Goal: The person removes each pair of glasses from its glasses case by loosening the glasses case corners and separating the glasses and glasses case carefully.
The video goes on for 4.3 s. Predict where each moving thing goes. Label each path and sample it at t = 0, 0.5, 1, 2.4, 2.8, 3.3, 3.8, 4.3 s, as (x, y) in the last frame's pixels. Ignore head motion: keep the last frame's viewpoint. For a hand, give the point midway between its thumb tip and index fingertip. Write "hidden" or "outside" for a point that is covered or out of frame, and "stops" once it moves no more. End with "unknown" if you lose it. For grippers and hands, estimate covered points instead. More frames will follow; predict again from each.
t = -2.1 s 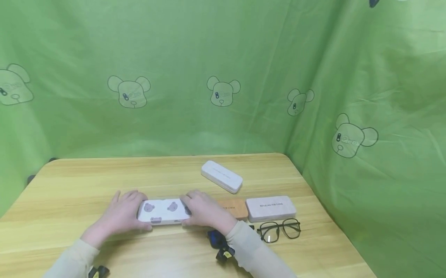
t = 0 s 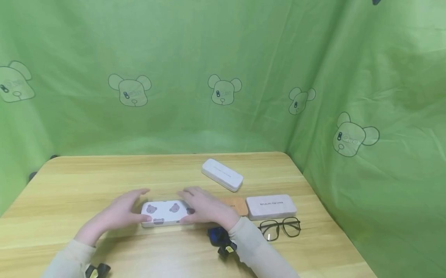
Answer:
left hand: (162, 201) (161, 199) (164, 211) stops

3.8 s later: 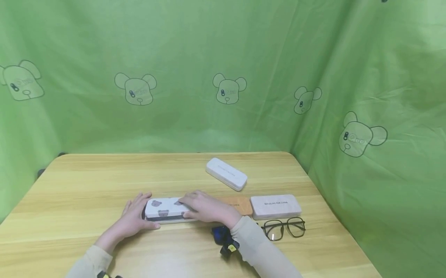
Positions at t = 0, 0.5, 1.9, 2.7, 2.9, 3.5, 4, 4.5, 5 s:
right hand: (192, 206) (192, 204) (195, 190) (197, 183) (193, 185) (182, 202) (182, 208) (183, 211) (184, 211)

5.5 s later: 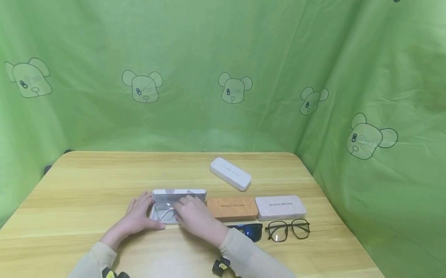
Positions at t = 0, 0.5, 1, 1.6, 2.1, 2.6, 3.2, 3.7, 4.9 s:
thin metal-framed glasses: (176, 212) (176, 212) (176, 212) (178, 209) (179, 207) (181, 205) (184, 212) (184, 220) (182, 235)
right hand: (187, 210) (188, 209) (188, 209) (190, 204) (192, 200) (193, 198) (196, 204) (196, 211) (194, 225)

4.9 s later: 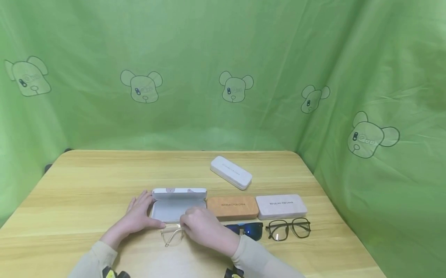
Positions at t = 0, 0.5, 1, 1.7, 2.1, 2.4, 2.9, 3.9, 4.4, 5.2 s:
right hand: (194, 224) (196, 224) (198, 224) (199, 221) (203, 208) (205, 200) (203, 188) (198, 183) (197, 188) (195, 192)

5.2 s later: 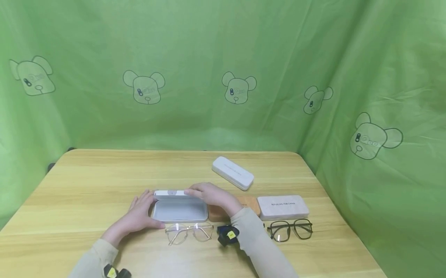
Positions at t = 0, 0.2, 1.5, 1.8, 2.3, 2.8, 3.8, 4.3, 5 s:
right hand: (197, 192) (197, 193) (197, 203) (197, 205) (197, 208) (197, 208) (197, 211) (199, 210) (210, 192)

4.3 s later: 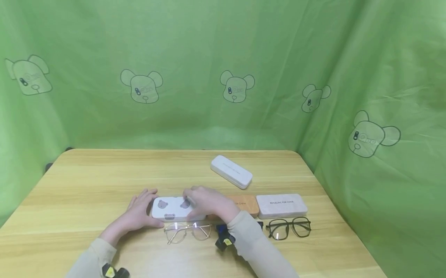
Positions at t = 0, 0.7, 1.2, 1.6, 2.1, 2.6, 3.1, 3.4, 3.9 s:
left hand: (174, 209) (171, 203) (170, 192) (183, 178) (207, 169) (219, 161) (226, 161) stops
right hand: (198, 209) (208, 191) (223, 176) (236, 164) (246, 164) (249, 172) stops

